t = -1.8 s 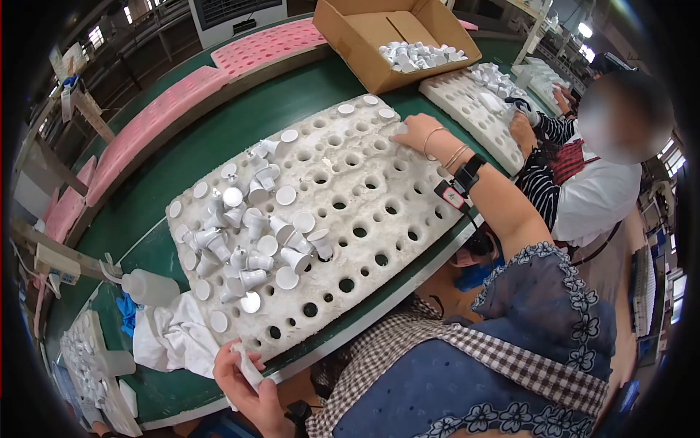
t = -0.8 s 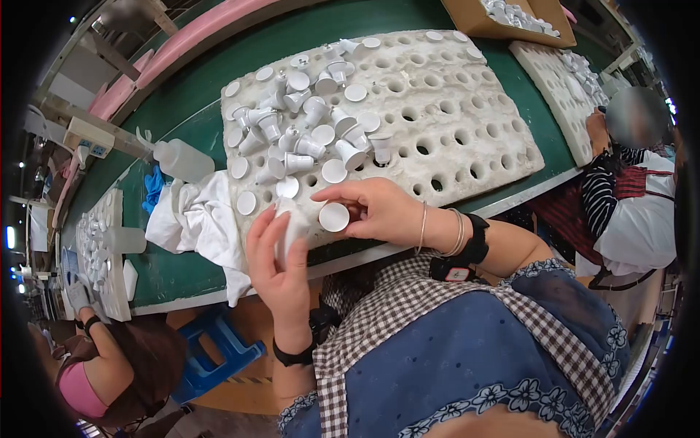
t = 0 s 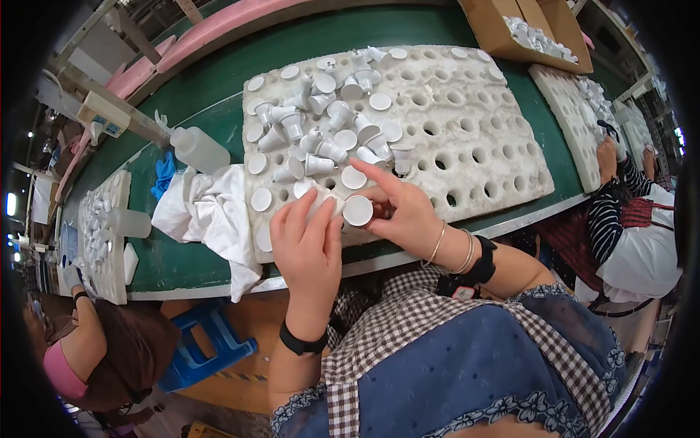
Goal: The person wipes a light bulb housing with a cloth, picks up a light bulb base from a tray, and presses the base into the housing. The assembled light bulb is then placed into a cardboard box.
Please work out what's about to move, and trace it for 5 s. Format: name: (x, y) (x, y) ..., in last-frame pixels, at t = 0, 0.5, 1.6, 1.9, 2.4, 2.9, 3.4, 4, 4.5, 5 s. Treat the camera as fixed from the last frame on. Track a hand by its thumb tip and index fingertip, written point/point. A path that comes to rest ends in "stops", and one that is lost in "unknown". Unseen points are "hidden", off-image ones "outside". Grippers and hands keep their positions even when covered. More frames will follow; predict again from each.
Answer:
small white sponge pad: (323, 205) (305, 203) (334, 219) (330, 221) (348, 221) (350, 217) (342, 205) (331, 210) (347, 206) (338, 217)
white bulb housing: (358, 210) (357, 209) (373, 206) (399, 187) (380, 213) (374, 212) (377, 214) (372, 206) (384, 218) (370, 220)
left hand: (335, 220)/(331, 199) (318, 219)/(315, 202) (349, 233)/(340, 209) (342, 232)/(332, 210) (356, 228)/(342, 199) (355, 231)/(340, 205) (364, 225)/(359, 200) (349, 211)/(345, 195) (354, 219)/(353, 197) (355, 219)/(349, 198)
right hand: (366, 222)/(351, 162) (361, 221)/(349, 167) (377, 218)/(363, 194) (392, 209)/(380, 181) (377, 233)/(359, 177) (377, 224)/(356, 180) (385, 191)/(356, 194) (374, 224)/(359, 176) (387, 196)/(353, 189) (379, 207)/(354, 188)

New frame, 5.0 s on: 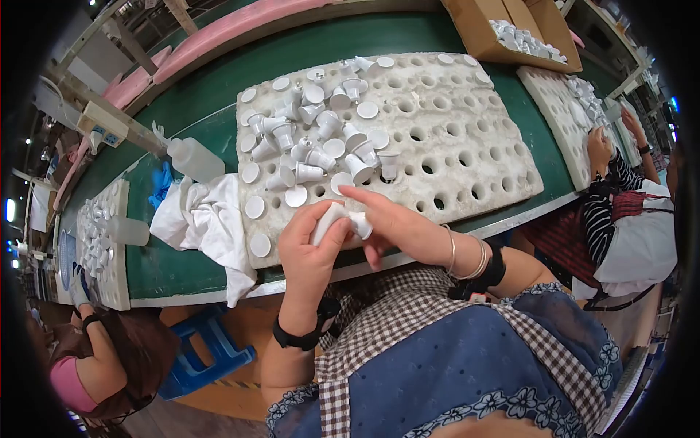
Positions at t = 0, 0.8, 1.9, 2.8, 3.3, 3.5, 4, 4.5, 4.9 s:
small white sponge pad: (327, 222) (306, 204) (192, 244) (175, 271) (215, 255) (220, 260) (232, 264) (261, 248) (239, 246)
white cloth: (206, 222) (206, 222) (249, 228) (207, 224) stops
white bulb housing: (358, 224) (363, 220) (286, 248) hidden hidden hidden hidden hidden hidden
white bulb housing: (385, 62) (385, 62) (385, 62) (385, 62) (385, 62) (385, 62) (395, 48) hidden hidden
left hand: (343, 224)/(337, 203) (313, 211)/(307, 191) (216, 232)/(207, 222) (176, 273)/(167, 263) (220, 267)/(208, 247) (225, 271)/(212, 252) (236, 274)/(222, 254) (273, 256)/(255, 228) (241, 249)/(236, 235)
right hand: (365, 211)/(342, 194) (369, 203)/(338, 199) (285, 230)/(264, 246) (525, 4)/(512, 10) (420, 100)/(413, 89) (410, 61)/(413, 48) (396, 46)/(406, 42) (398, 46)/(388, 47) (301, 70)/(297, 67)

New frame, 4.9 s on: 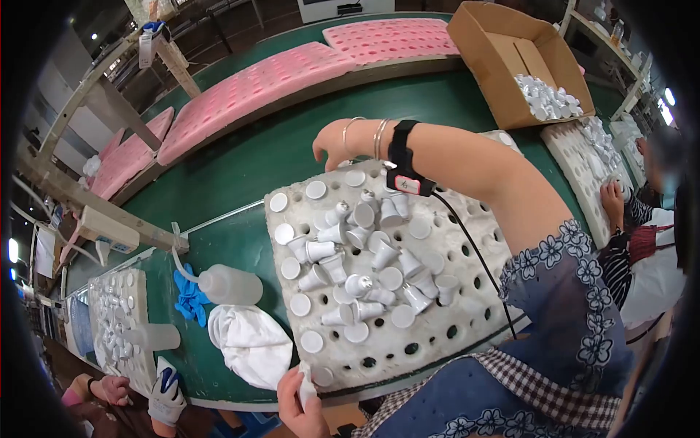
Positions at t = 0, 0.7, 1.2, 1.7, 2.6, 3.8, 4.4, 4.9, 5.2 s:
small white sponge pad: (306, 384) (308, 397) (365, 405) (368, 390) (402, 353) (414, 357) (394, 361) (413, 362) (412, 371)
white bulb housing: hidden hidden hidden (454, 352) (425, 346) (432, 346) (428, 339) (440, 354) (436, 359)
white bulb housing: (423, 177) (444, 199) (447, 246) stops
left hand: (309, 387)/(300, 373) (313, 399)/(303, 384) (366, 412)/(358, 392) (368, 402)/(359, 377) (410, 360)/(406, 350) (428, 368)/(432, 356) (403, 371)/(396, 359) (430, 371)/(437, 360) (416, 370)/(410, 354)
right hand: (334, 167)/(326, 159) (450, 222)/(441, 199) (442, 362)/(421, 316) (451, 361)/(453, 312) (428, 352)/(420, 338) (431, 355)/(416, 335) (428, 356)/(417, 334) (432, 366)/(421, 322) (433, 375)/(416, 322)

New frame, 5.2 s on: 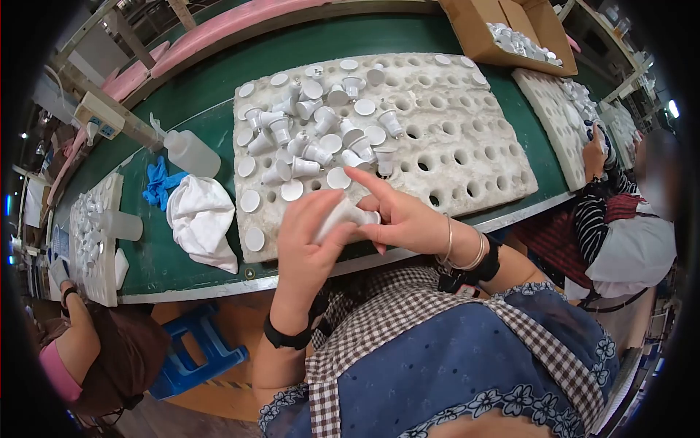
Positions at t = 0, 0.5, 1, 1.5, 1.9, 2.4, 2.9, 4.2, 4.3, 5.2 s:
small white sponge pad: (337, 219) (322, 203) (330, 220) (326, 196) (294, 189) (170, 205) hidden (181, 278) (187, 277) (237, 258)
white cloth: (201, 219) (201, 219) (201, 219) (201, 219) (201, 219) (205, 212) (241, 231) (188, 215) stops
white bulb housing: (367, 219) (354, 204) (359, 216) (361, 213) (362, 208) (354, 202) hidden hidden hidden hidden
white bulb housing: (479, 78) (479, 78) (479, 78) (479, 78) (479, 78) (479, 78) (479, 78) hidden hidden (486, 63)
left hand: (342, 221)/(334, 194) (331, 214)/(323, 192) (346, 223)/(339, 196) (344, 214)/(343, 193) (313, 209)/(315, 188) (204, 220)/(173, 203) (232, 274)/(213, 250) (168, 287)/(167, 258) (178, 291)/(173, 258) (238, 266)/(228, 244)
right hand: (363, 236)/(348, 175) (361, 217)/(342, 191) (367, 204)/(330, 201) (368, 197)/(343, 194) (371, 192)/(341, 202) (363, 190)/(335, 184) (262, 258)/(231, 219) (449, 72)/(448, 70) (465, 71)/(468, 68) (475, 63)/(479, 57)

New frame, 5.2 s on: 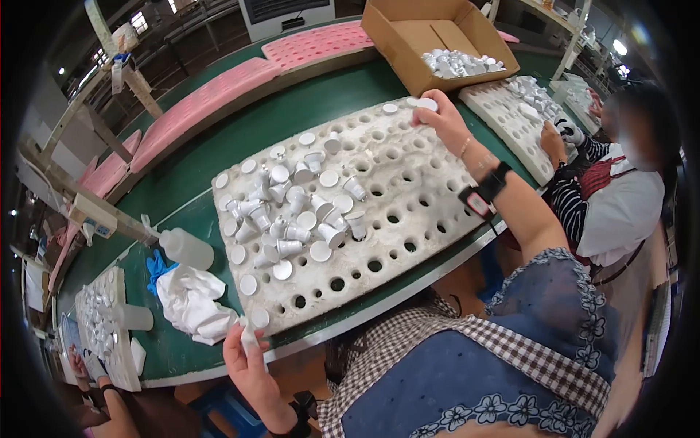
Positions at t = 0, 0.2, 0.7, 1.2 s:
small white sponge pad: (248, 335) (270, 321) (283, 294) (303, 294)
white bulb housing: (424, 105) (364, 249) (319, 287) (338, 291)
left hand: (251, 342)/(238, 325) (270, 324)/(261, 306) (297, 299)/(287, 285) (331, 303)/(324, 285)
right hand: (414, 109)/(417, 101) (360, 271)/(347, 256) (324, 301)/(311, 290) (323, 302)/(310, 291)

